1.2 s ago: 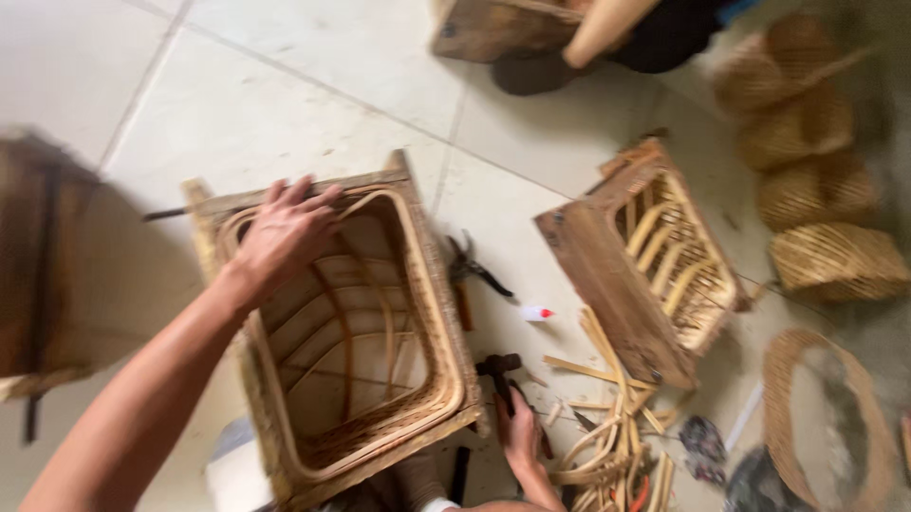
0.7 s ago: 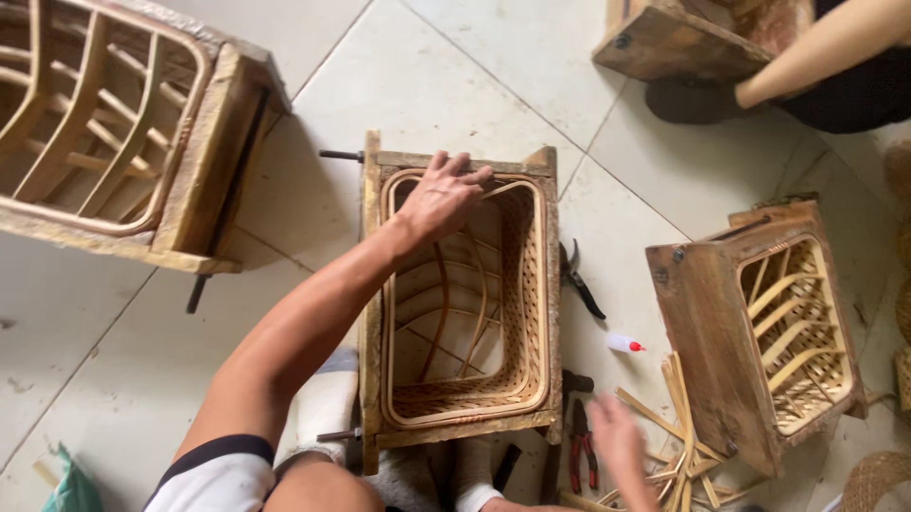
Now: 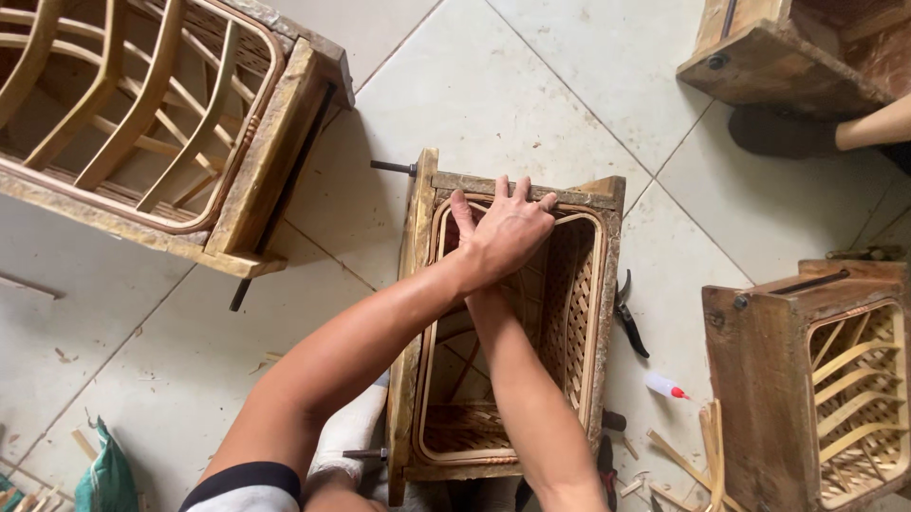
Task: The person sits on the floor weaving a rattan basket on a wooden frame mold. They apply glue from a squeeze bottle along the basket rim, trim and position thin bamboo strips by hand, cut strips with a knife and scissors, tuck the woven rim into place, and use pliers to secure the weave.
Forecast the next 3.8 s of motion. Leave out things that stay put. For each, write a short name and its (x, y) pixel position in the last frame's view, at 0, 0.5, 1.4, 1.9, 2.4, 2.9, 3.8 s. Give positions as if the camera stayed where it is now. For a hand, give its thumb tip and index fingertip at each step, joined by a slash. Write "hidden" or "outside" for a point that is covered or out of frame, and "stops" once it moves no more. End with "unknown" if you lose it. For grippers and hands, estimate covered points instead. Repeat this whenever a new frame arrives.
thin rattan rim strip: (567, 219) (558, 226) (548, 231) (549, 229) (542, 222) (546, 227) (555, 226)
left hand: (524, 233)/(523, 231) (515, 237)/(532, 233) (514, 248)/(511, 237) (515, 244)/(502, 235) (494, 230)/(511, 225) (511, 242)/(511, 228) (526, 248)/(531, 235)
right hand: (450, 201)/(504, 180) (496, 243)/(513, 233) (589, 233)/(569, 226) (414, 312)/(415, 311) (407, 293)/(406, 292) (543, 243)/(529, 242) (624, 287)/(621, 285)

